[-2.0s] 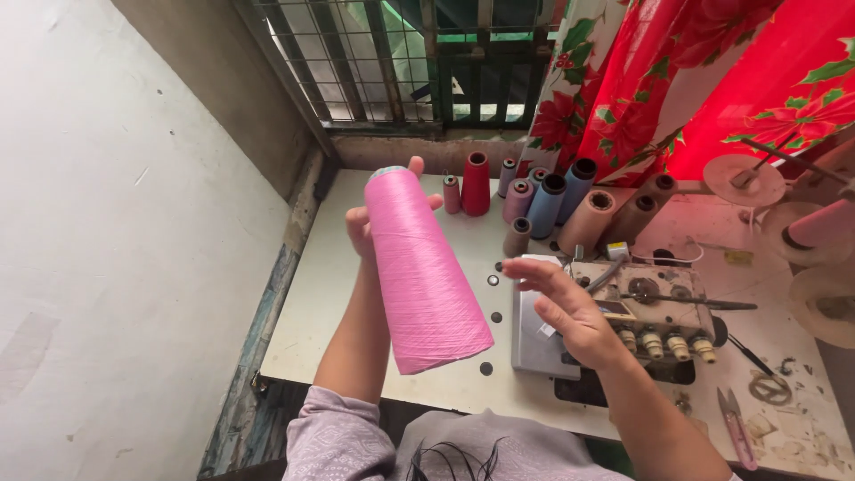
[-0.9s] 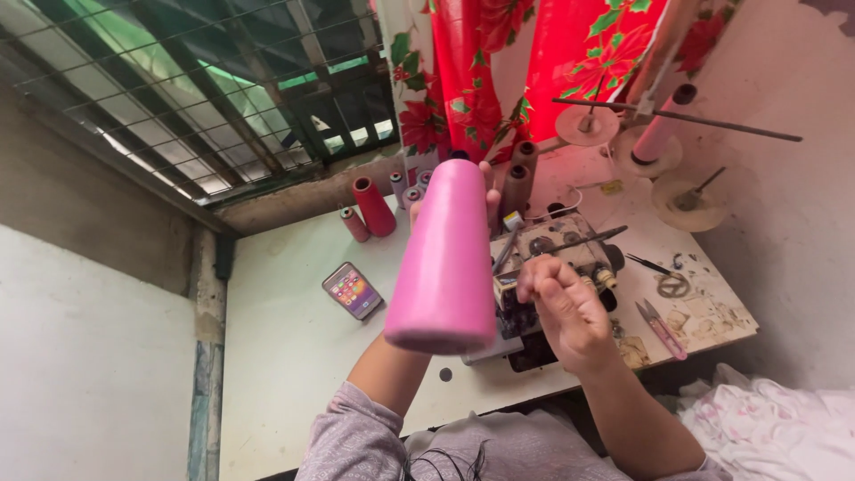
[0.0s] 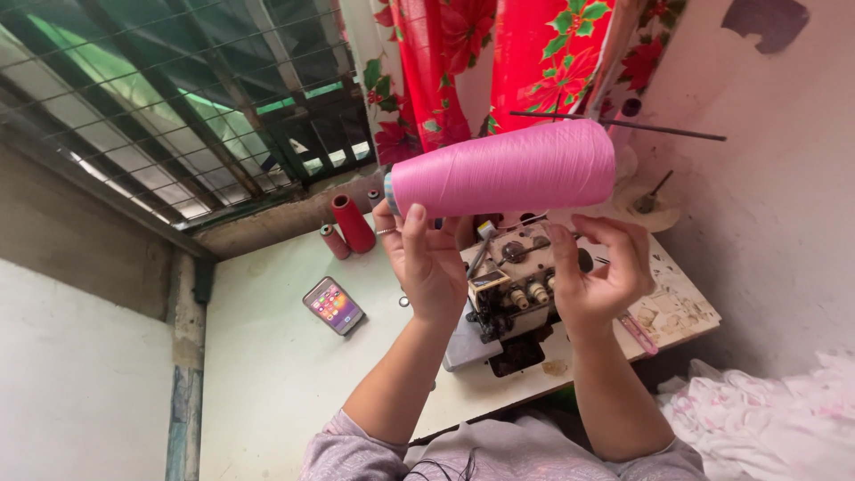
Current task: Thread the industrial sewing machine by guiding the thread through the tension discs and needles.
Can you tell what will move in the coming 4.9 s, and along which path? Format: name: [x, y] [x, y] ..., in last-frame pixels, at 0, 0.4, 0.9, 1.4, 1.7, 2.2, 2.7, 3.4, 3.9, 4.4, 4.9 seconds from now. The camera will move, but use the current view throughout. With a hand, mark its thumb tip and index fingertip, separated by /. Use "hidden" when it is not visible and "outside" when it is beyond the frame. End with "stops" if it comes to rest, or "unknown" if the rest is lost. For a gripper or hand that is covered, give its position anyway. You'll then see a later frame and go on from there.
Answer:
large bright pink thread cone: [505, 170] [547, 179] [609, 190] [703, 219] [705, 173] [680, 172] [672, 182] [668, 177] [668, 178] [667, 182] [722, 136]
left hand: [418, 208]/[402, 201] [476, 224]/[456, 225] [543, 219]/[521, 219] [711, 259]/[712, 255] [734, 198]/[733, 195] [705, 151]/[702, 135] [691, 170]/[689, 153] [682, 183]/[661, 143] [701, 186]/[671, 151] [699, 197]/[652, 153] [756, 183]/[758, 177]
right hand: [550, 225]/[576, 222] [580, 210]/[584, 218] [622, 251]/[622, 255] [668, 288]/[669, 294] [684, 264]/[679, 269] [696, 227]/[697, 230] [691, 217]/[693, 219] [699, 183]/[704, 185] [702, 167]/[706, 170] [714, 140]/[719, 143] [806, 37]/[800, 45]

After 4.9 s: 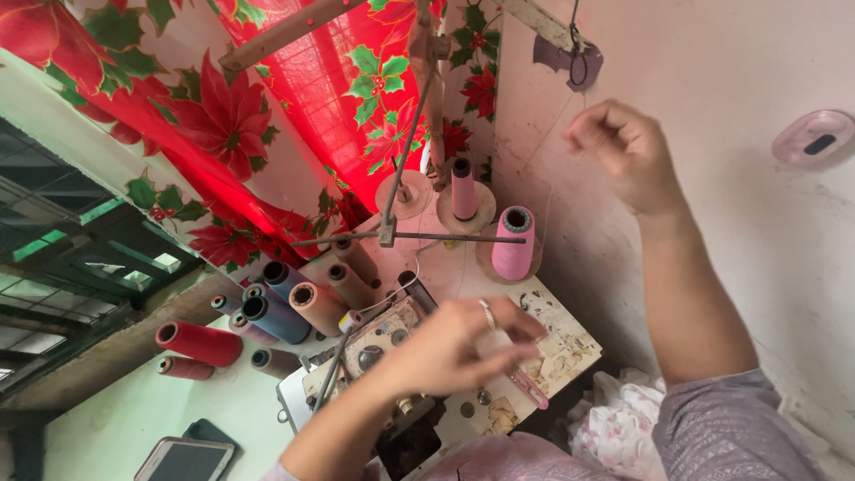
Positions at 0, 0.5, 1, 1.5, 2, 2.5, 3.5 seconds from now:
left hand: [535, 353]/[541, 335] [665, 172]/[656, 88] [627, 138]/[587, 168] [617, 141]/[568, 176] [638, 196]/[646, 138] [585, 141]/[573, 150] [533, 199]/[570, 184]
right hand: [575, 132]/[572, 139] [690, 108]/[685, 124] [811, 137]/[844, 100] [635, 172]/[638, 178] [627, 130]/[627, 128] [604, 173]/[605, 184] [575, 158]/[576, 159]

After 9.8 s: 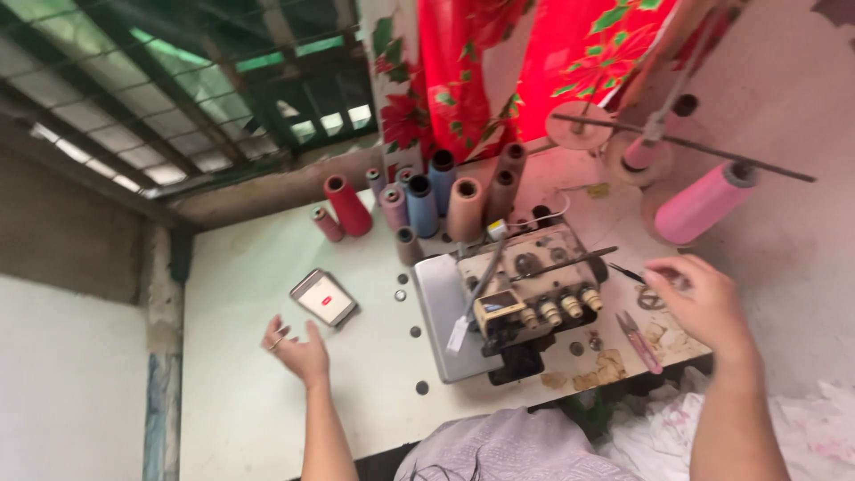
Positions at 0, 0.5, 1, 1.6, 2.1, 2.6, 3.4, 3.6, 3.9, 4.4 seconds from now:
small lilac-pink thread cone: [394, 206] [394, 206] [399, 208] [464, 136] [573, 111] [604, 75] [591, 110] [589, 112] [576, 124] [576, 124]
left hand: [306, 322]/[276, 316] [392, 230]/[380, 208] [406, 206]/[390, 192] [477, 108]/[450, 99] [608, 99]/[575, 71] [649, 64]/[614, 35] [634, 76]/[606, 63] [630, 80]/[607, 64] [587, 83]/[580, 84] [646, 32]/[643, 7]
right hand: [650, 278]/[646, 269] [578, 192]/[577, 183] [576, 185]/[570, 177] [528, 150]/[529, 125] [612, 140]/[606, 143] [636, 99]/[627, 119] [622, 119]/[613, 125] [627, 118]/[615, 127] [642, 87]/[628, 93] [630, 74]/[625, 79]

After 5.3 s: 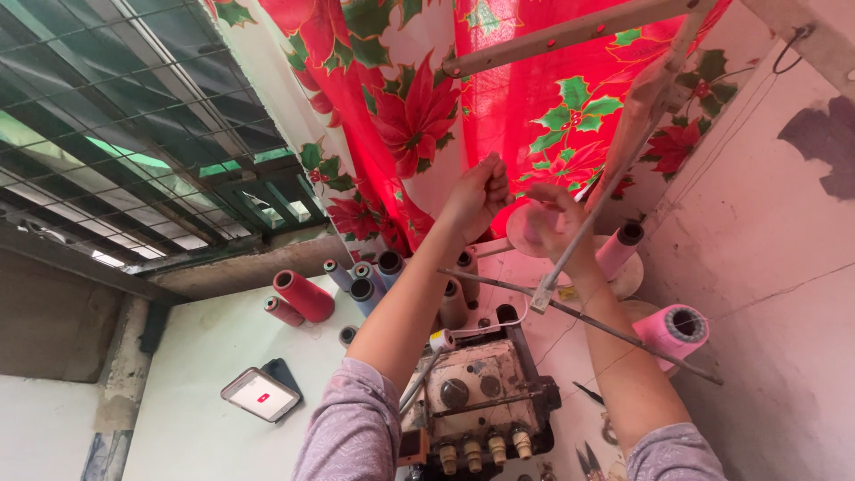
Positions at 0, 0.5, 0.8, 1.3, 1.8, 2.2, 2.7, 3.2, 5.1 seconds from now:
left hand: [494, 151]/[498, 177] [504, 185]/[491, 189] [499, 193]/[500, 185] [487, 190]/[484, 189] [498, 206]/[491, 194] [491, 219]/[507, 192] [495, 168]/[497, 159] [460, 165]/[455, 170] [251, 398]/[255, 389]
right hand: [523, 208]/[530, 180] [505, 187]/[506, 183] [487, 170]/[491, 170] [492, 198]/[489, 199] [502, 199]/[499, 202] [506, 179]/[501, 181] [510, 176]/[507, 180] [533, 164]/[533, 170] unknown

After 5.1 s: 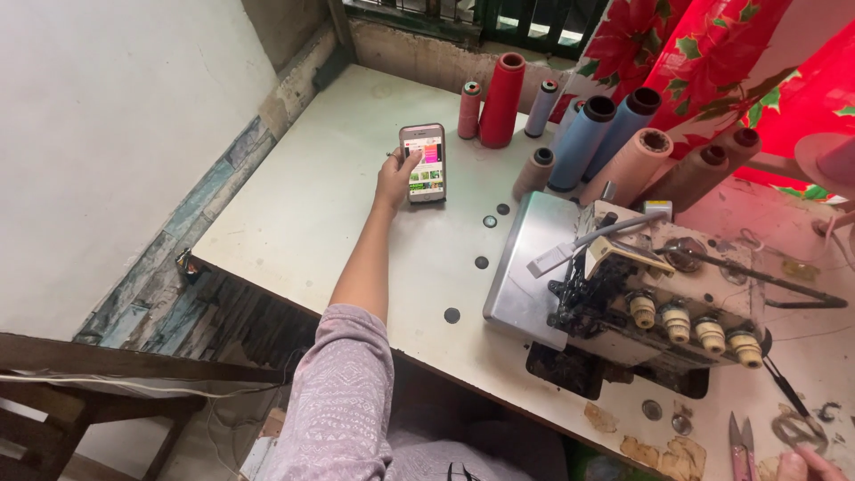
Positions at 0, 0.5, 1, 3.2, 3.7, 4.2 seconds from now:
left hand: [429, 150]/[424, 152] [422, 173]/[419, 161] [423, 181]/[422, 177] [423, 199]/[426, 194] [441, 200]/[432, 197] [414, 209]/[392, 195]

